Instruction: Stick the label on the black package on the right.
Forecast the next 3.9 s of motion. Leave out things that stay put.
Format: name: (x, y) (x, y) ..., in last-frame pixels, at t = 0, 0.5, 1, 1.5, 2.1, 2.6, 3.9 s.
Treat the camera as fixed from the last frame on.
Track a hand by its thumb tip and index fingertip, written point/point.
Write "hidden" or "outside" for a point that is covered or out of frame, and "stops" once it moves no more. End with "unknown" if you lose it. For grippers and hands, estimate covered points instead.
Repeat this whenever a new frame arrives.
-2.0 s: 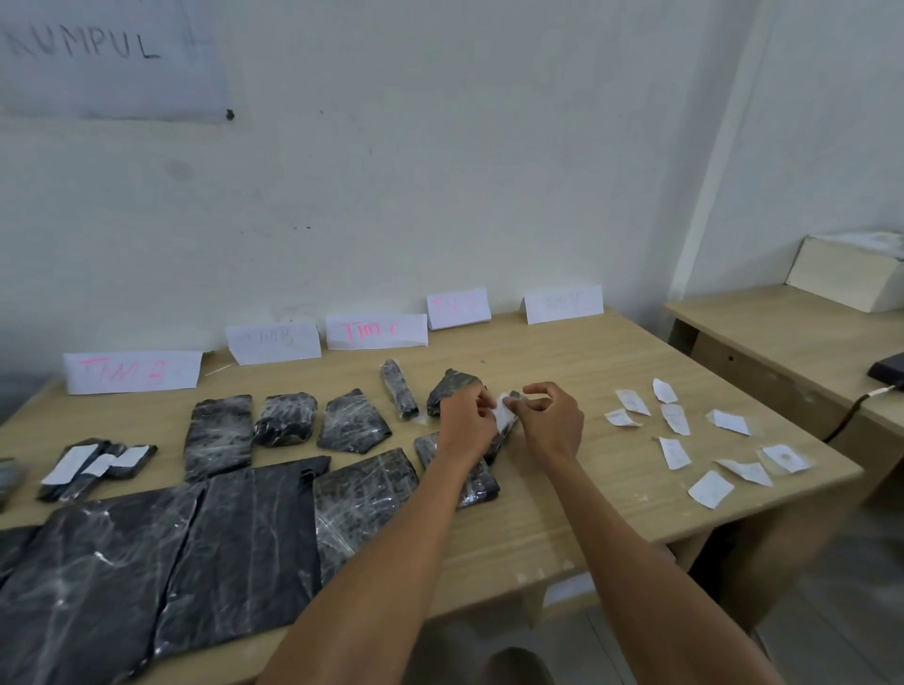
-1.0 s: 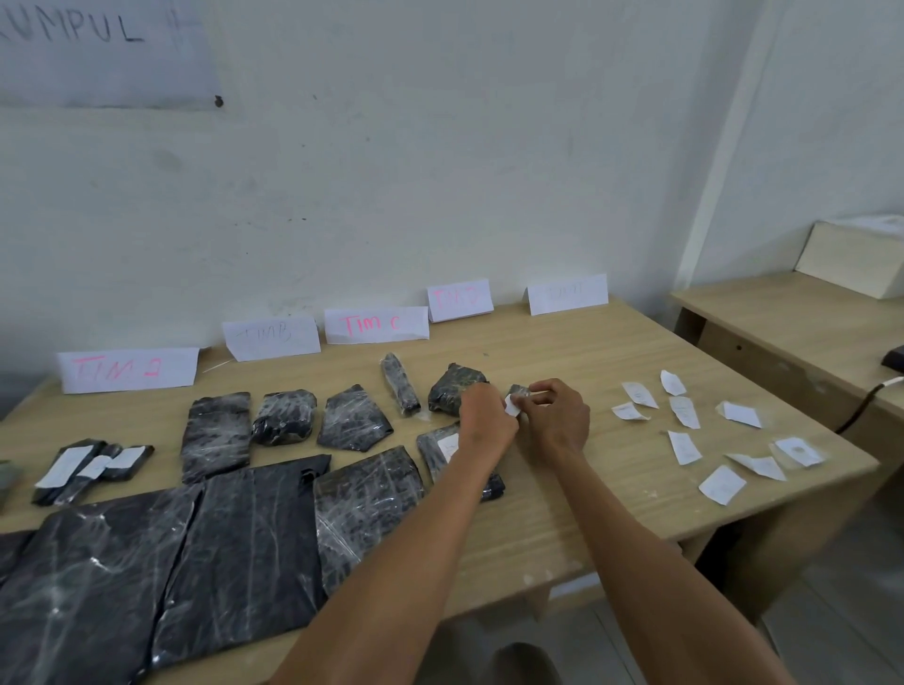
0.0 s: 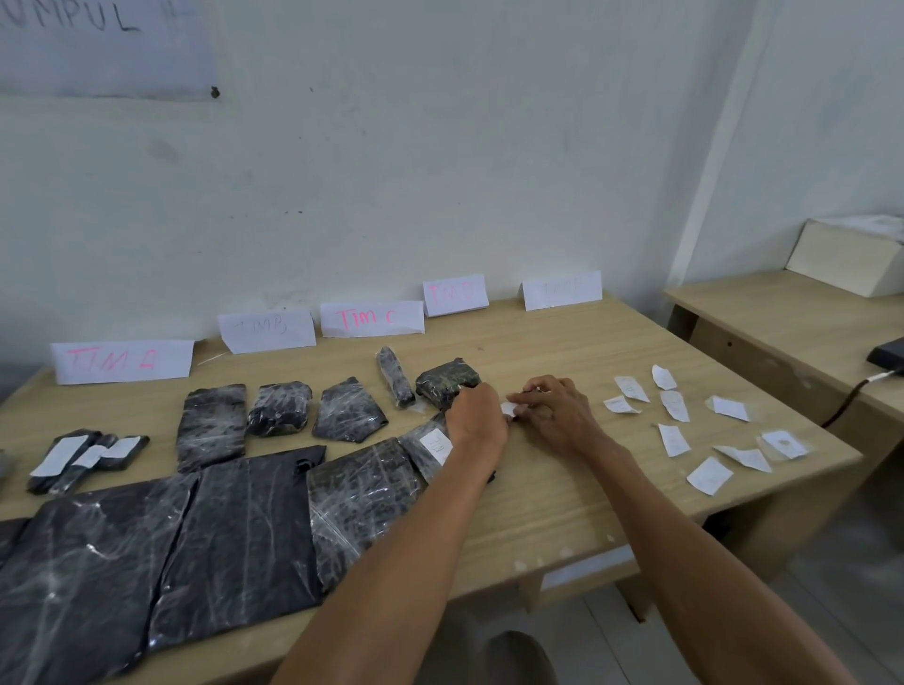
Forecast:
white paper label: (620, 405) (620, 405) (620, 405) (620, 405) (584, 389) (342, 405) (334, 401)
left hand: (504, 417)/(491, 419) (504, 418)/(488, 418) (494, 416)/(490, 416) (589, 444)/(601, 430) (536, 403)/(547, 360) (318, 392)/(325, 384) (323, 408)/(326, 413)
right hand: (519, 406)/(508, 398) (533, 407)/(516, 398) (536, 411)/(522, 396) (634, 415)/(632, 401) (596, 406)/(592, 397) (341, 406)/(337, 367) (338, 403)/(343, 404)

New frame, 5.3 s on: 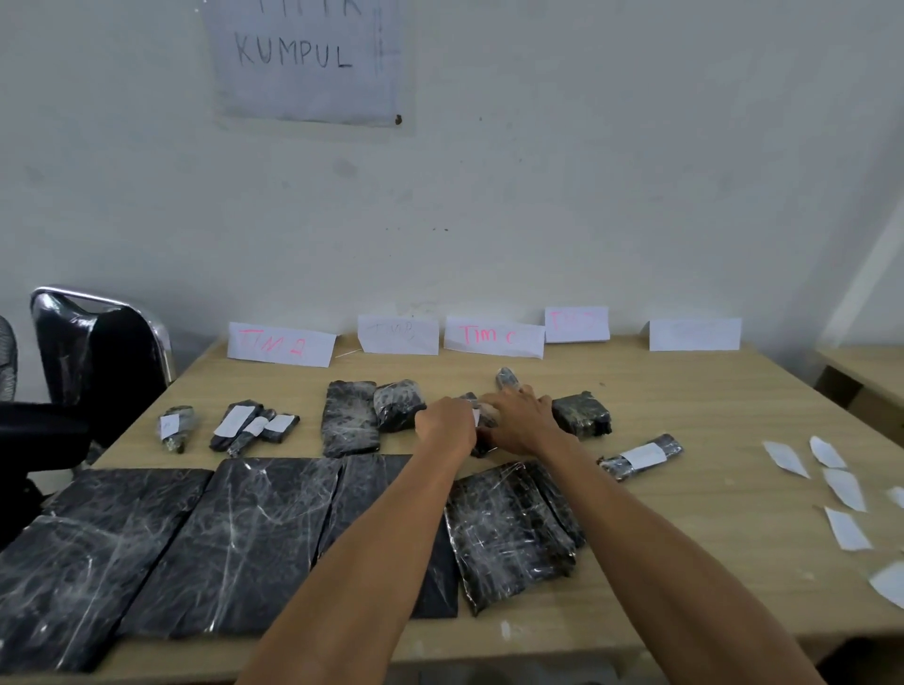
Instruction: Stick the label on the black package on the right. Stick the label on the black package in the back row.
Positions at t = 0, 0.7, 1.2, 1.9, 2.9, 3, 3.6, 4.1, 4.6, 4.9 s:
white paper label: (845, 489) (841, 487) (839, 487) (629, 402) (588, 394) (589, 394) (587, 398) (584, 404) stops
left hand: (456, 426)/(457, 418) (751, 492)/(753, 479) (805, 496)/(793, 486) (617, 388)/(612, 372) (577, 390)/(555, 363) (578, 387)/(557, 363) (578, 394)/(555, 374) (574, 402)/(563, 384) (581, 406)/(580, 421) (577, 408)/(572, 403)
right hand: (477, 428)/(473, 400) (823, 478)/(824, 467) (876, 486)/(874, 494) (645, 394)/(648, 400) (605, 389)/(603, 396) (605, 389)/(603, 396) (603, 392)/(604, 396) (599, 400)/(612, 387) (620, 409)/(596, 397) (622, 411)/(602, 399)

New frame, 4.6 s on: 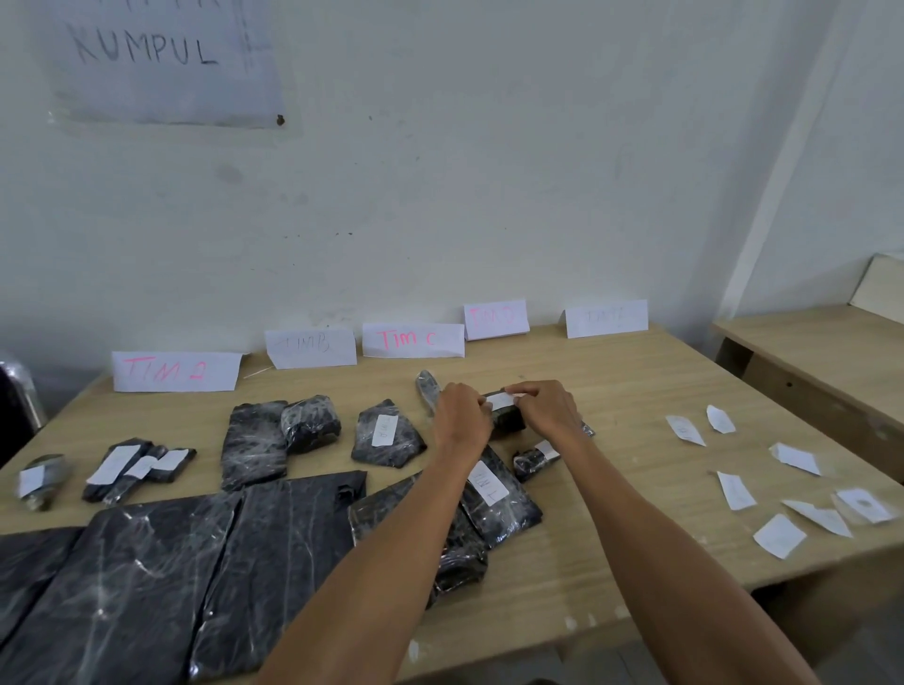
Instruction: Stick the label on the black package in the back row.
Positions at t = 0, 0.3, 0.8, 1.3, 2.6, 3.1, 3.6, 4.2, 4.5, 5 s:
white paper label: (685, 429) (685, 429) (685, 429) (685, 429) (679, 426) (641, 397) (461, 380) (429, 390) stops
left hand: (487, 402)/(488, 418) (485, 405)/(480, 400) (481, 403)/(476, 408) (473, 407)/(480, 414) (672, 440)/(669, 424) (629, 394)/(634, 389) (452, 382)/(445, 379) (432, 396)/(421, 403) (439, 399)/(420, 404) (430, 395)/(417, 403)
right hand: (525, 401)/(503, 391) (528, 402)/(509, 393) (524, 402)/(514, 400) (517, 401)/(509, 398) (694, 424)/(691, 433) (645, 393)/(636, 382) (471, 364)/(471, 356) (435, 370)/(416, 373) (440, 371)/(425, 371) (434, 384)/(438, 362)

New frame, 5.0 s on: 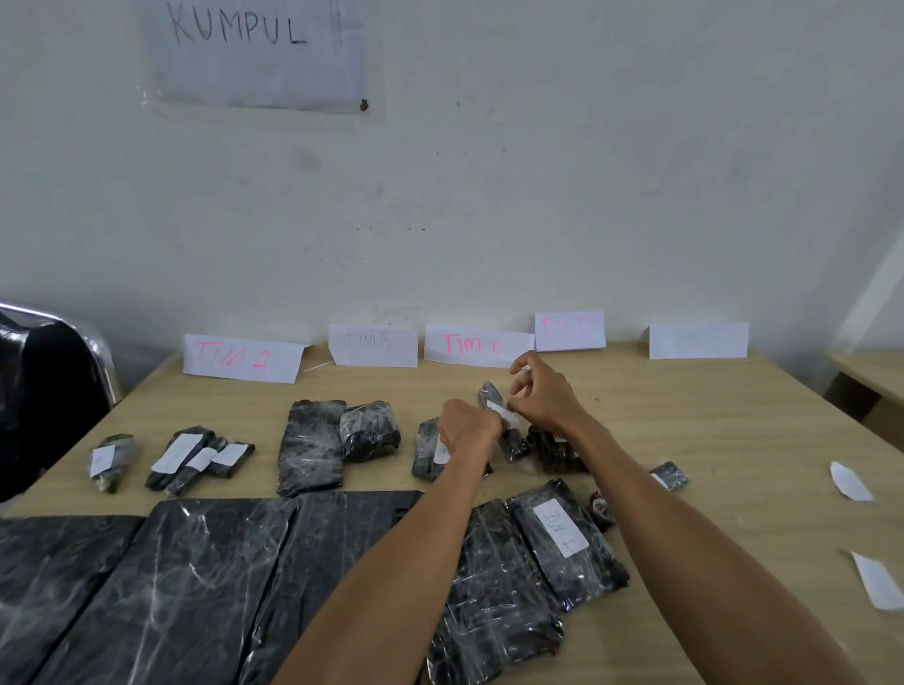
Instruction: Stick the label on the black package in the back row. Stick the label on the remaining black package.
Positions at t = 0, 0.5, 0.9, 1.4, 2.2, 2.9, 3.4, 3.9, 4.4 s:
left hand: (499, 414)/(485, 423) (502, 422)/(487, 425) (497, 424)/(490, 413) (505, 425)/(490, 404) (503, 428)/(491, 415) (583, 413)/(577, 386) (801, 541)/(791, 502) (816, 556)/(807, 523) (863, 546)/(834, 501)
right hand: (506, 403)/(512, 379) (507, 415)/(510, 387) (501, 415)/(512, 400) (526, 419)/(497, 403) (538, 420)/(506, 420) (611, 400)/(610, 384) (889, 548)/(864, 550) outside/(890, 576) (875, 531)/(865, 511)

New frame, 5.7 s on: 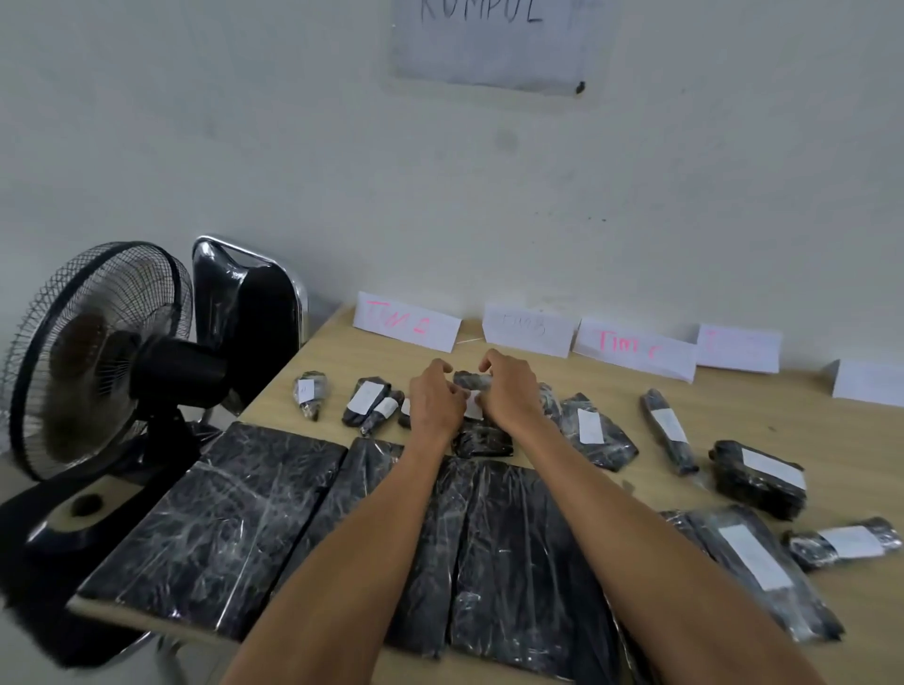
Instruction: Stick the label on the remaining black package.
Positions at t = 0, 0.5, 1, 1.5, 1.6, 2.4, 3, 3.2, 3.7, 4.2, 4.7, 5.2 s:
white paper label: outside outside outside outside outside outside outside outside outside (598, 414) (543, 394) (544, 403)
left hand: (461, 391)/(447, 371) (460, 409)/(469, 399) (456, 427)/(459, 400) (463, 434)/(457, 392) (465, 433)/(454, 386) outside outside outside outside (605, 419)/(597, 407) (535, 403)/(526, 380) (528, 401)/(520, 402)
right hand: (490, 394)/(484, 372) (476, 415)/(477, 410) (485, 426)/(474, 401) (480, 423)/(472, 400) (478, 417)/(478, 381) outside outside outside outside (601, 424)/(602, 412) (564, 389)/(571, 388) (571, 399)/(569, 402)

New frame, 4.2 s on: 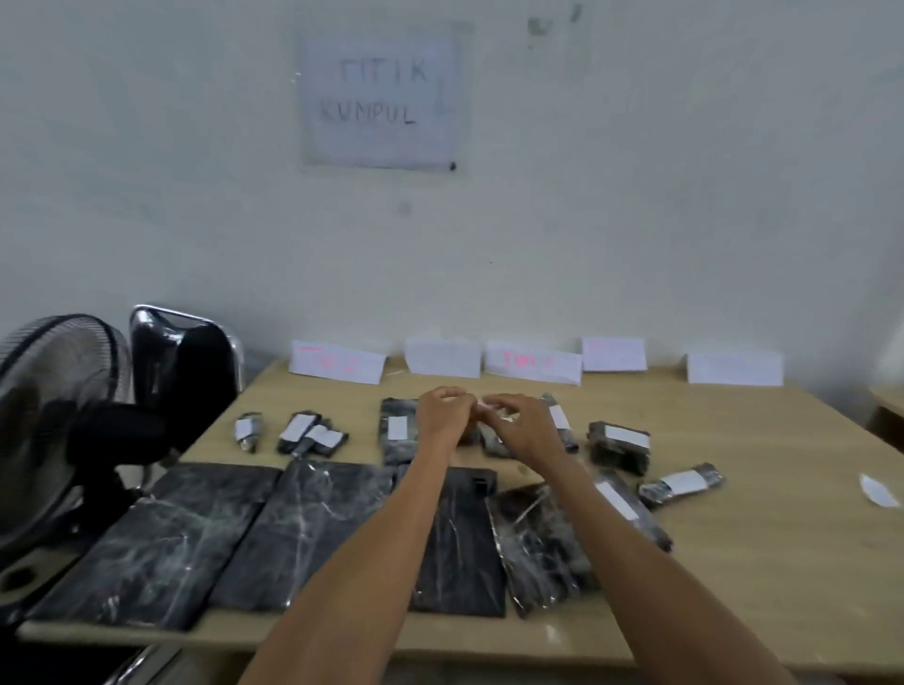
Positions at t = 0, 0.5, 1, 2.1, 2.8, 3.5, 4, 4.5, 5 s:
white paper label: (480, 405) (441, 397) (446, 406) (461, 400) stops
white paper label: hidden hidden hidden hidden hidden outside outside (839, 531) (543, 507)
left hand: (478, 404)/(474, 398) (432, 404)/(425, 388) (429, 405)/(421, 406) (460, 413)/(446, 380) (825, 577)/(786, 528) (849, 572)/(813, 522) (848, 575)/(810, 526) (756, 488)/(752, 455) (543, 498)/(539, 472)
right hand: (476, 409)/(480, 402) (453, 390)/(459, 388) (464, 399)/(464, 403) (487, 407)/(485, 394) outside outside outside (828, 517)/(821, 507) (551, 502)/(545, 501)

